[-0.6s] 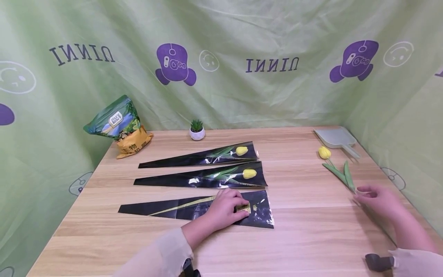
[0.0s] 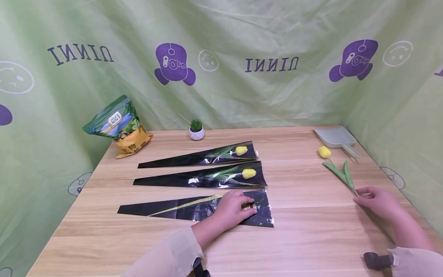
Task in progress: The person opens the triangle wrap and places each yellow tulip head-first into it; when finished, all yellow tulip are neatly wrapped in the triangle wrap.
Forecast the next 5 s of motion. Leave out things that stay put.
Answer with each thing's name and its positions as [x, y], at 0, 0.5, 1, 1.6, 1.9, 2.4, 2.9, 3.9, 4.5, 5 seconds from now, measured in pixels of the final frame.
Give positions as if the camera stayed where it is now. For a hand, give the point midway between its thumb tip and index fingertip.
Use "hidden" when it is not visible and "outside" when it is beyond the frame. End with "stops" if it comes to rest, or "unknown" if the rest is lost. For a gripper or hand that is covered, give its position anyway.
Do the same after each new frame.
yellow tulip with green stem and leaves: [345, 180] [342, 176] [354, 147] [349, 151] [338, 157] [313, 173] [301, 181] [291, 184] stops
right hand: [360, 195] [358, 189] [354, 170] [334, 167] [320, 171] [296, 184] [283, 191] [273, 194] [274, 192] [294, 183]

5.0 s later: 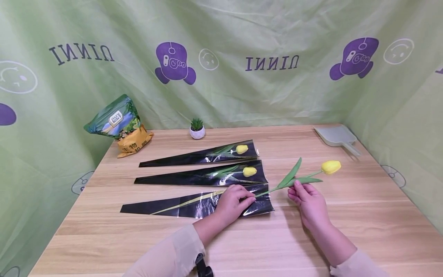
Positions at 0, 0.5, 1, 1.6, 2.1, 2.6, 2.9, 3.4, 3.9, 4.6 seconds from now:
yellow tulip with green stem and leaves: [288, 182] [288, 183] [288, 184] [274, 192] [268, 193] [268, 193] [269, 193] [265, 198] [255, 201] [239, 203]
right hand: [294, 182] [313, 174] [312, 177] [300, 188] [295, 187] [305, 184] [310, 184] [304, 194] [290, 199] [275, 201]

